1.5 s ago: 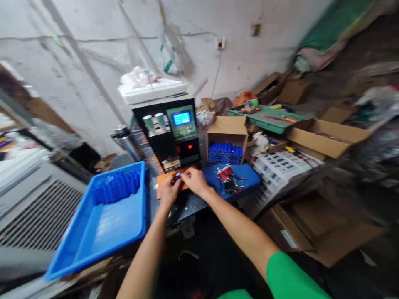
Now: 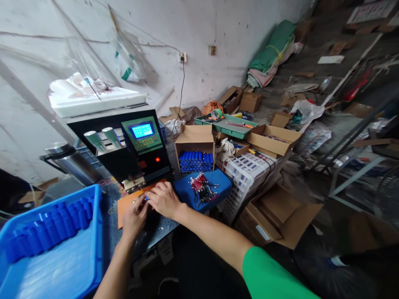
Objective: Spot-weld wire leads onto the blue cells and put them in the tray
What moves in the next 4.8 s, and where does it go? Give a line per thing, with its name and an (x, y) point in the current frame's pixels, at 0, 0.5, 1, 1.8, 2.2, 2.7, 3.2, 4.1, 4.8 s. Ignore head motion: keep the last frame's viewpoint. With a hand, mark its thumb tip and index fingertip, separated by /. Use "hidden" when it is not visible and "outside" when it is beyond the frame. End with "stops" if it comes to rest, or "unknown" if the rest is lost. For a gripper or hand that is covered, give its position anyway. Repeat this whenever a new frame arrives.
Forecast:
blue cell with wire lead: (147, 198) (200, 166) (207, 156) hidden hidden hidden hidden hidden hidden
thin wire lead: hidden hidden hidden hidden hidden (189, 175) (158, 202) (156, 202) (155, 196)
blue cylindrical cell: hidden hidden hidden hidden hidden hidden hidden (82, 229) (110, 213)
left hand: (148, 201)/(147, 194) (152, 200)/(150, 197) (152, 200)/(150, 198) (152, 201)/(151, 199) (152, 200)/(151, 198) (153, 201)/(152, 198) (159, 211)/(161, 210) (89, 231)/(86, 219) (120, 212)/(117, 207)
right hand: (147, 200)/(146, 196) (195, 164)/(195, 160) (203, 159)/(202, 156) (193, 180)/(192, 181) (189, 181)/(188, 182) (184, 167)/(187, 167) (155, 195)/(158, 195) (148, 206)/(151, 209) (153, 196)/(156, 199)

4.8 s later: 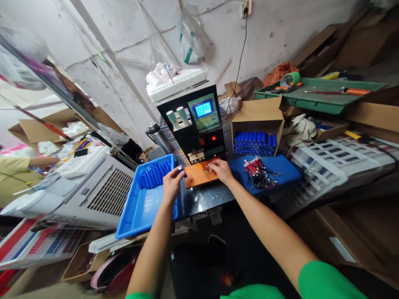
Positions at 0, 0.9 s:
blue cylindrical cell: (180, 169) (201, 165)
left hand: (185, 171)/(183, 166) (207, 168)/(206, 163)

